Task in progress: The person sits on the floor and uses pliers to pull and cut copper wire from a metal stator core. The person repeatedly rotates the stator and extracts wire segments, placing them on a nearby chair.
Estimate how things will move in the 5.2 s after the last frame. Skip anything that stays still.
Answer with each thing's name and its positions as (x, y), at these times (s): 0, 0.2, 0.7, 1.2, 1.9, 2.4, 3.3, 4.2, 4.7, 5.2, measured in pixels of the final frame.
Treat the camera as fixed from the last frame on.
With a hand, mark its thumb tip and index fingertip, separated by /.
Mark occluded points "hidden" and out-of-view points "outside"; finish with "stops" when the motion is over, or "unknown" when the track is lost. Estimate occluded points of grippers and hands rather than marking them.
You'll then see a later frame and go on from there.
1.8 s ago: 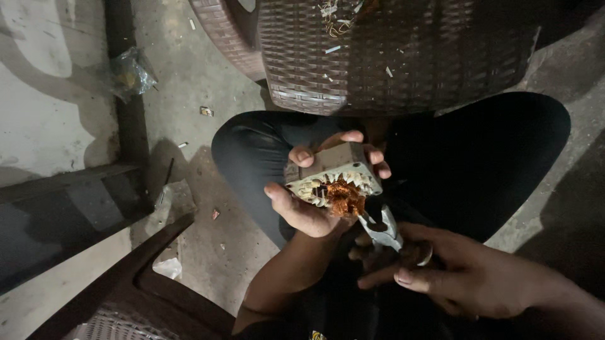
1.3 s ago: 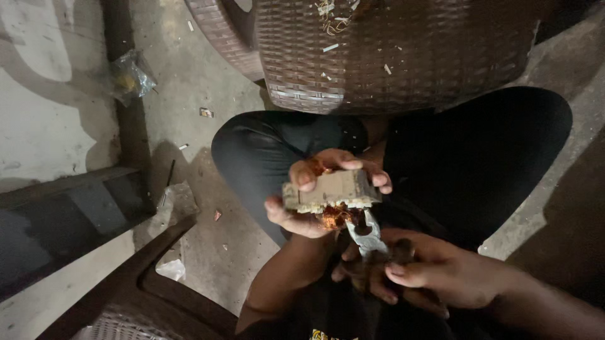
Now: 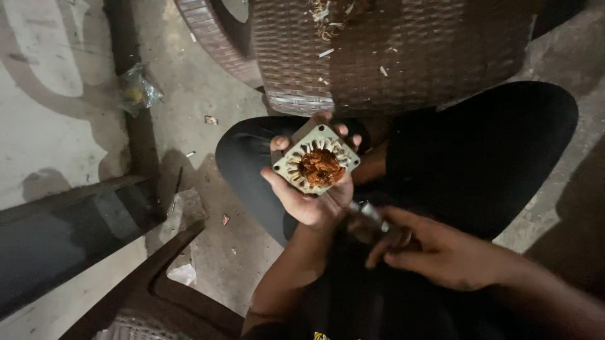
square metal stator core with copper wire: (317, 162) (332, 159) (374, 199) (382, 223) (348, 163) (361, 161) (380, 169) (362, 162) (387, 167) (395, 167)
metal pliers: (376, 225) (399, 174) (418, 165) (413, 174) (434, 186) (410, 215) hidden (436, 168) (452, 195) (446, 182)
left hand: (261, 173)/(289, 145) (289, 181)/(303, 155) (389, 262)/(336, 174) (363, 282)/(385, 168) (371, 200)/(334, 132) (396, 200)/(334, 135) (418, 211)/(343, 135) (396, 203)/(327, 131) (401, 199)/(372, 139) (400, 202)/(385, 139)
right hand: (383, 256)/(358, 217) (378, 204)/(379, 170) (402, 196)/(391, 164) (400, 206)/(389, 178) (424, 204)/(430, 190) (403, 233)/(398, 204) (404, 167)/(381, 154) (391, 190)/(397, 162) (406, 191)/(437, 149) (404, 174)/(429, 142)

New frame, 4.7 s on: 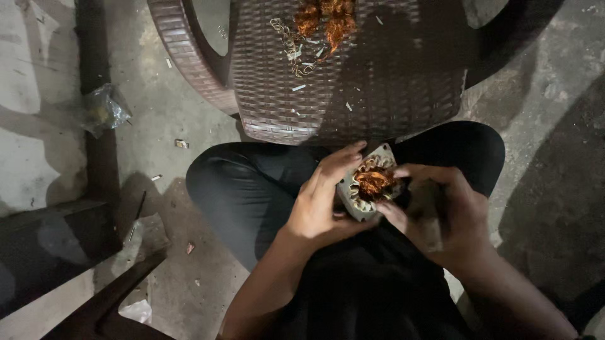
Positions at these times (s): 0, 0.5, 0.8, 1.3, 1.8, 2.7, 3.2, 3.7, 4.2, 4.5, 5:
square metal stator core with copper wire: (369, 184) (377, 184) (382, 193) (377, 186) (348, 179) (376, 198) (369, 184) (375, 185) (372, 177) (368, 184) (355, 206)
metal pliers: (425, 210) (420, 197) (426, 175) (418, 185) (427, 174) hidden hidden hidden (363, 186) (365, 190) (358, 203)
left hand: (381, 215)/(357, 158) (380, 217)/(369, 159) (385, 229)/(374, 161) (389, 220)/(362, 154) (376, 222)/(328, 151) (395, 247)/(353, 168) (402, 221)/(341, 156) (402, 216)/(338, 163) (398, 208)/(338, 158) (403, 219)/(337, 157) (374, 247)/(343, 177)
right hand: (385, 207)/(411, 169) (384, 190)/(406, 163) (404, 191)/(413, 164) (384, 194)/(399, 164) (402, 216)/(397, 183) (357, 221)/(351, 207) (359, 218)/(352, 199) (360, 226)/(349, 204) (357, 199)/(353, 180) (360, 189)/(357, 169) (341, 215)/(341, 194)

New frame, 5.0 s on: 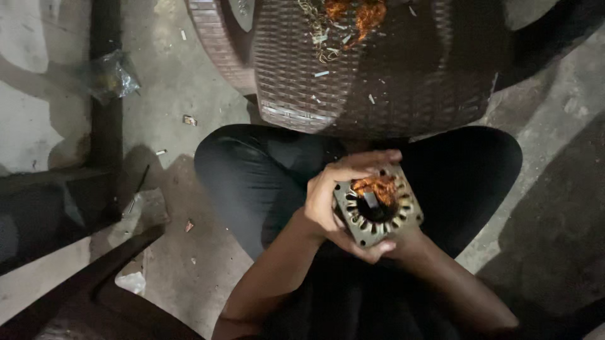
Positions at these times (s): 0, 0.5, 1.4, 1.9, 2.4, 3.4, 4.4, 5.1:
square metal stator core with copper wire: (378, 204) (372, 187) (361, 208) (352, 196) (350, 203) (350, 179) (344, 180) (359, 230)
metal pliers: (372, 200) (368, 187) (366, 190) (365, 191) (363, 188) (359, 181) (358, 178) (363, 233)
left hand: (393, 247)/(371, 173) (386, 256)/(328, 155) (354, 230)/(355, 167) (344, 308)/(342, 129) (356, 264)/(347, 153) (226, 199)/(343, 139) (361, 267)/(317, 131) (362, 281)/(371, 190)
right hand: (353, 210)/(354, 190) (368, 185)/(359, 174) (377, 178)/(364, 174) (368, 173)/(357, 170) (367, 183)/(361, 182) (360, 138)/(368, 129) (348, 210)/(343, 178) (373, 262)/(360, 216)

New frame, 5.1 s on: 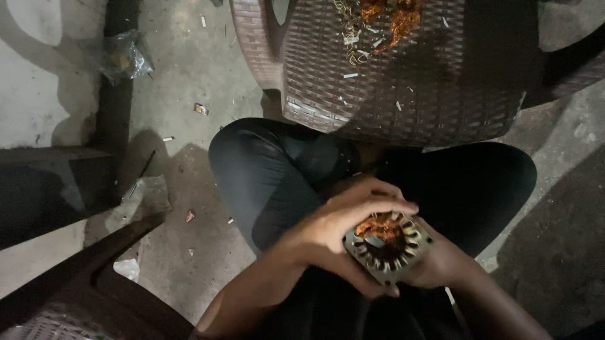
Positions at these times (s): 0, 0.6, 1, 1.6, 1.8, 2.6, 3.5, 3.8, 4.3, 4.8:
square metal stator core with copper wire: (387, 243) (406, 249) (408, 232) (410, 222) (404, 215) (407, 214) (422, 244) (412, 156) (402, 140) (399, 125)
metal pliers: (376, 243) (392, 259) hidden hidden hidden hidden (394, 240) (406, 176) (410, 158) (408, 157)
left hand: (384, 295)/(404, 204) (418, 306)/(423, 222) (428, 286)/(424, 196) (423, 279)/(420, 183) (425, 270)/(415, 172) (424, 268)/(417, 174) (410, 304)/(449, 205) (415, 192)/(403, 123) (428, 138)/(414, 103) (419, 117)/(411, 102)
right hand: (384, 273)/(375, 225) (414, 191)/(390, 195) (405, 234)/(373, 230) (388, 214)/(371, 207) (395, 194)/(377, 186) (383, 226)/(378, 206) (397, 220)/(380, 200) (390, 181)/(401, 156) (393, 167)/(418, 147) (394, 167)/(416, 151)

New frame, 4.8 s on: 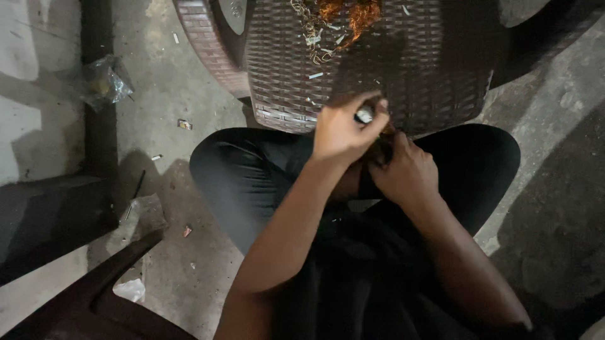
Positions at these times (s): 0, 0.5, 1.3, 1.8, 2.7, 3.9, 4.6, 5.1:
square metal stator core with copper wire: (366, 115) (349, 107) (347, 115) (351, 136) (351, 150) (364, 149) (352, 158) (347, 148)
metal pliers: (384, 146) (369, 148) (370, 150) (380, 172) (381, 157) (388, 163) (401, 196) (398, 184)
left hand: (383, 104)/(374, 91) (345, 93)/(355, 88) (318, 96)/(349, 77) (343, 130)/(364, 108) (362, 150)/(346, 110) (390, 155)/(371, 109) (342, 155)/(366, 145) (351, 155)/(361, 122)
right hand: (371, 157)/(392, 139) (361, 163)/(375, 139) (364, 180)/(348, 159) (379, 202)/(370, 177) (387, 174)/(405, 129) (384, 165)/(396, 142) (385, 216)/(385, 203) (390, 216)/(380, 186)

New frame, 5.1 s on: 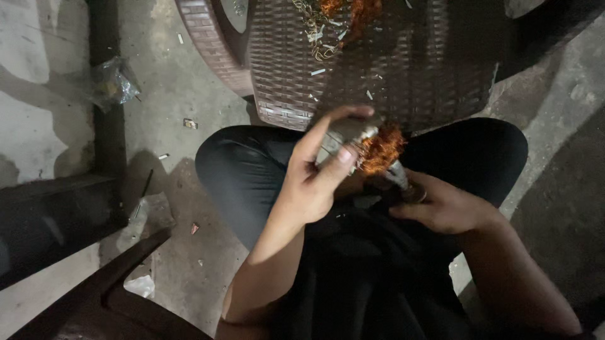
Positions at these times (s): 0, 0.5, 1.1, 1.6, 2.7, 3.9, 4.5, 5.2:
square metal stator core with copper wire: (348, 144) (342, 136) (356, 149) (361, 155) (378, 168) (377, 158) (385, 164) (394, 166)
metal pliers: (402, 181) (394, 162) (406, 161) (409, 169) (445, 158) (383, 214) (381, 195) (379, 169)
left hand: (352, 151)/(362, 118) (340, 147)/(341, 104) (365, 155)/(357, 107) (341, 147)/(364, 115) (396, 207)/(381, 131) (395, 189)/(347, 109) (407, 201)/(359, 120) (428, 196)/(383, 144)
right hand: (394, 213)/(383, 183) (389, 180)/(408, 131) (402, 171)/(413, 135) (398, 194)/(382, 185) (416, 180)/(411, 161) (372, 226)/(364, 203) (368, 190)/(360, 180) (366, 193)/(367, 172)

